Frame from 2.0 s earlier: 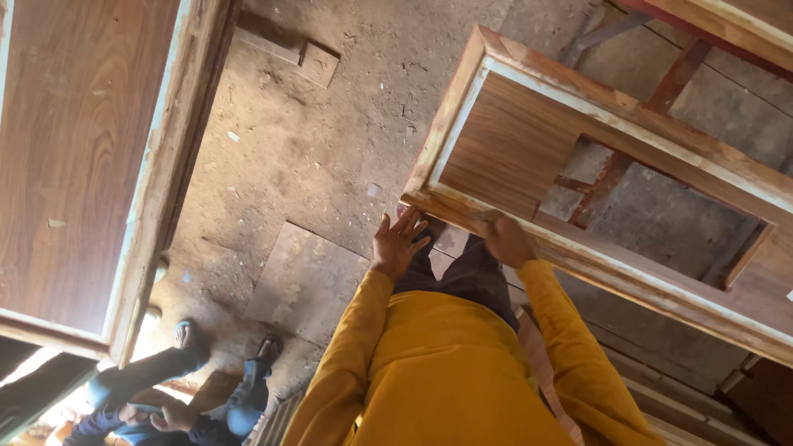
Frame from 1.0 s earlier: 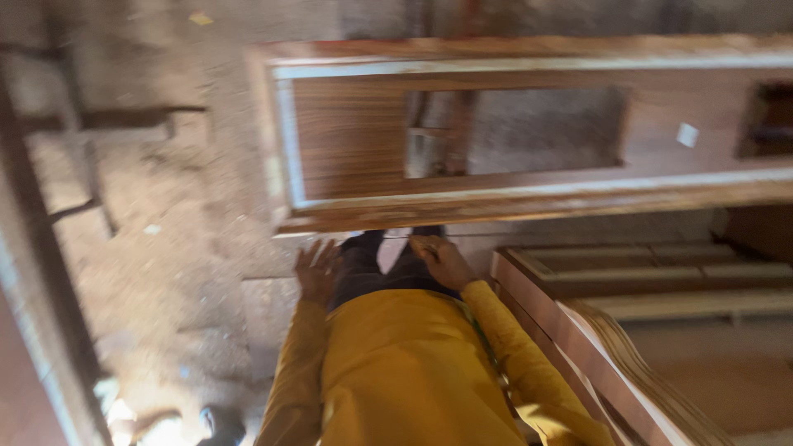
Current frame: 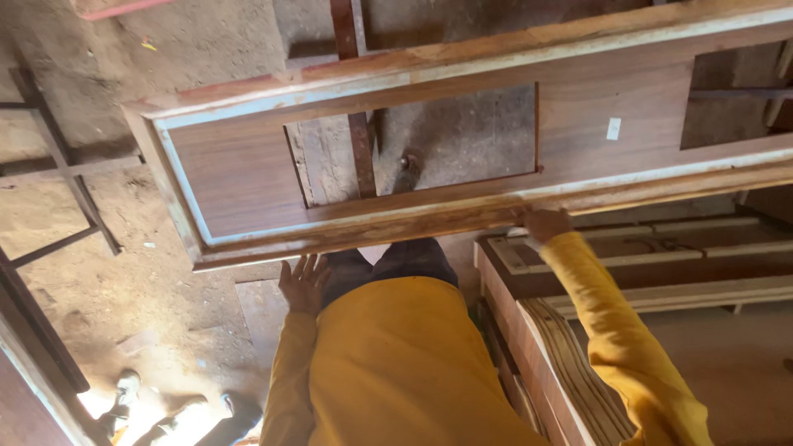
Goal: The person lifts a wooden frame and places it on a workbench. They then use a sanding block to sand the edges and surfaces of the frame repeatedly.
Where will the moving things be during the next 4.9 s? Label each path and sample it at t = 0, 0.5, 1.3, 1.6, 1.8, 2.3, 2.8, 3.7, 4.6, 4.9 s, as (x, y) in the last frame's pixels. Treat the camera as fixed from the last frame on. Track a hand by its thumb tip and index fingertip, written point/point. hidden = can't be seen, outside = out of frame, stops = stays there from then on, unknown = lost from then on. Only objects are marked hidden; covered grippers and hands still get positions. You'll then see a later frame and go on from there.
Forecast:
small sanding block: (523, 216) (537, 212) (607, 220) (606, 201) (624, 191) (633, 170) (605, 168) (544, 164) (546, 161) (537, 170)
left hand: (279, 261)/(302, 254) (280, 258)/(302, 249) (284, 262)/(302, 253) (275, 257)/(291, 248) (273, 259)/(288, 249) (279, 256)/(292, 249) (273, 268)/(286, 255) (342, 238)/(339, 218) (345, 205)/(350, 187) (364, 211)/(364, 199)
right hand: (524, 230)/(506, 214) (526, 212)/(526, 202) (604, 241)/(598, 209) (610, 228)/(597, 197) (613, 202)/(619, 182) (630, 169)/(636, 178) (602, 172)/(607, 178) (539, 168)/(549, 173) (540, 170)/(549, 172) (534, 177)/(540, 173)

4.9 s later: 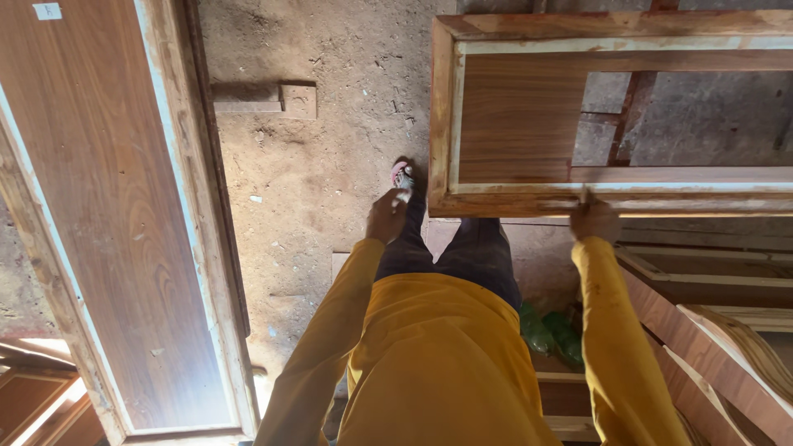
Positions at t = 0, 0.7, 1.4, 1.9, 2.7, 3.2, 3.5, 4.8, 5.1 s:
small sanding block: (585, 198) (474, 206) (443, 230) (511, 205) (507, 204) (547, 212) (545, 219) (557, 203) (518, 209)
left hand: (405, 202)/(407, 190) (362, 249)/(364, 242) (359, 251)/(359, 243) (365, 252)/(367, 246) (375, 237)/(375, 230) (392, 219)/(395, 212) (395, 214)/(397, 212) (411, 212)/(418, 206) (426, 220)/(433, 217)
right hand: (581, 204)/(586, 202) (474, 204)/(483, 205) (444, 234)/(434, 224) (511, 213)/(510, 196) (514, 212)/(496, 195) (550, 218)/(530, 201) (555, 222)/(530, 208) (550, 209)/(533, 197) (524, 221)/(508, 202)

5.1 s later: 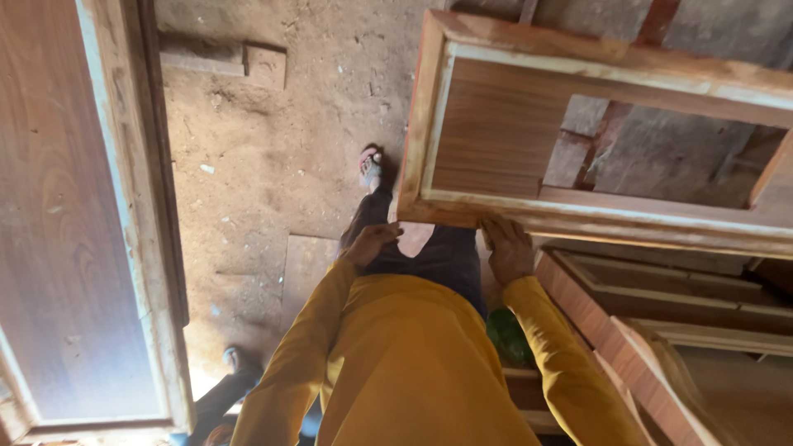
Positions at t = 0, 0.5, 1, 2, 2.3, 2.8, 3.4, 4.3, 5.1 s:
small sanding block: (493, 229) (470, 229) (448, 231) (415, 219) (449, 203) (477, 215) (439, 222) (493, 224) (612, 227)
left hand: (398, 227)/(405, 223) (398, 234)/(405, 223) (396, 238)/(402, 224) (406, 228)/(419, 223) (401, 247)/(409, 221) (397, 245)/(404, 224) (396, 243)/(403, 219) (386, 243)/(396, 224) (375, 227)/(380, 211)
right hand: (498, 241)/(485, 220) (472, 242)/(460, 217) (442, 239)/(434, 217) (411, 229)/(406, 208) (444, 199)/(436, 193) (476, 223)/(464, 208) (436, 225)/(431, 205) (487, 224)/(485, 220) (609, 230)/(612, 236)

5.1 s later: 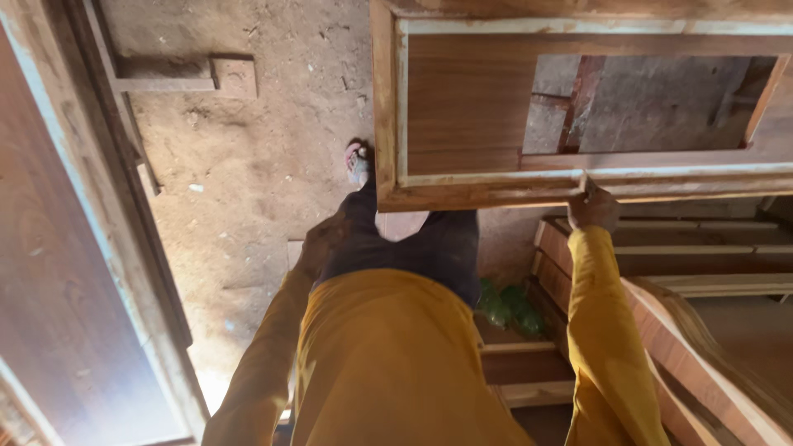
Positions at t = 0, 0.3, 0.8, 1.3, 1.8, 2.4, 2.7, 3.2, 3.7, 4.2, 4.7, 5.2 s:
small sanding block: (585, 186) (526, 196) (518, 200) (465, 224) (476, 249) (538, 282) (570, 292) (547, 301) (572, 316) (656, 368) (693, 318) (749, 308)
left hand: (340, 229)/(344, 212) (331, 228)/(333, 213) (363, 192)/(368, 173) (362, 186)/(367, 168) (365, 193)/(369, 174) (378, 222)/(382, 212) (410, 264)/(416, 248) (524, 299)/(534, 288) (551, 274)/(541, 270) (659, 285)/(640, 276) (747, 222)/(726, 219) outside
right hand: (582, 189)/(588, 195) (523, 200)/(528, 201) (515, 203)/(517, 206) (462, 223)/(461, 223) (473, 256)/(468, 251) (537, 286)/(532, 270) (568, 305)/(569, 284) (549, 311)/(553, 289) (568, 328)/(569, 311) (655, 369)/(654, 361) (696, 321)/(695, 311) (750, 310)/(749, 303)

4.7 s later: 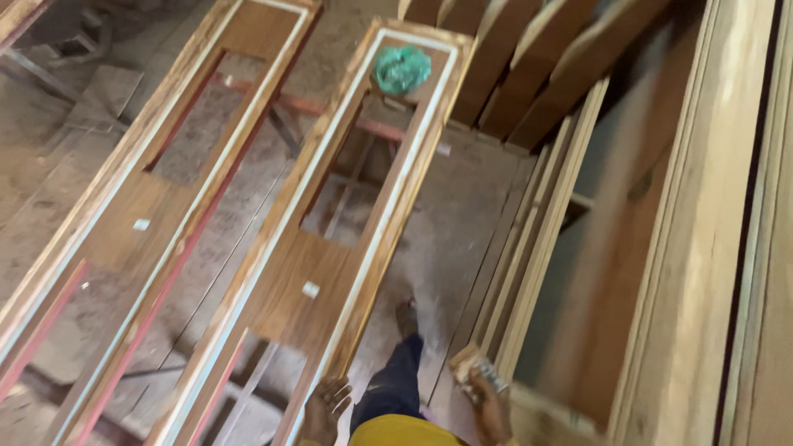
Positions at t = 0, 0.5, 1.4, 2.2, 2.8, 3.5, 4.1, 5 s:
long wooden door frame with two cutouts: (301, 287) (301, 287) (301, 287) (301, 287) (301, 287) (301, 287) (301, 287) (273, 256)
small sanding block: (477, 370) (507, 255) (523, 182) (532, 125) (516, 97) (466, 143) (378, 175) (354, 188)
green plastic bag: (401, 69) (401, 69) (401, 89) outside outside stops
left hand: (324, 374)/(338, 372) (377, 233)/(370, 228) (389, 124)/(388, 138) outside (497, 143)/(479, 150) (423, 278)/(429, 276) (357, 272)/(362, 275) (334, 324)/(336, 327)
right hand: (476, 373)/(472, 363) (507, 256)/(503, 252) (524, 182)/(523, 183) (531, 125)/(528, 127) (520, 96)/(514, 99) (464, 139)/(458, 143) (372, 175)/(372, 178) (351, 189)/(351, 190)

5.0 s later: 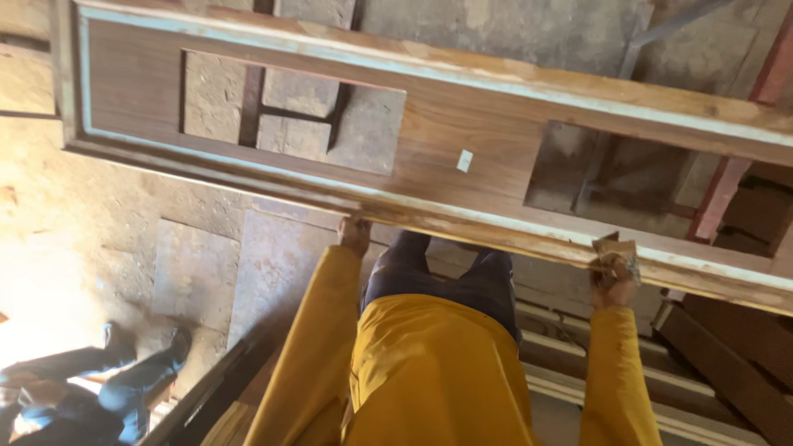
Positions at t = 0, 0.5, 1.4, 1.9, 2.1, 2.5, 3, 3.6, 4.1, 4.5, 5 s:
long wooden door frame with two cutouts: (467, 151) (434, 352) outside outside outside hidden hidden hidden hidden hidden hidden
small sanding block: (615, 256) (657, 375) outside outside outside outside outside outside outside outside outside
left hand: (372, 215)/(369, 213) (327, 318)/(335, 321) outside outside outside outside outside outside outside outside outside
right hand: (616, 248)/(613, 250) (662, 377)/(666, 365) outside outside outside outside outside outside outside outside outside

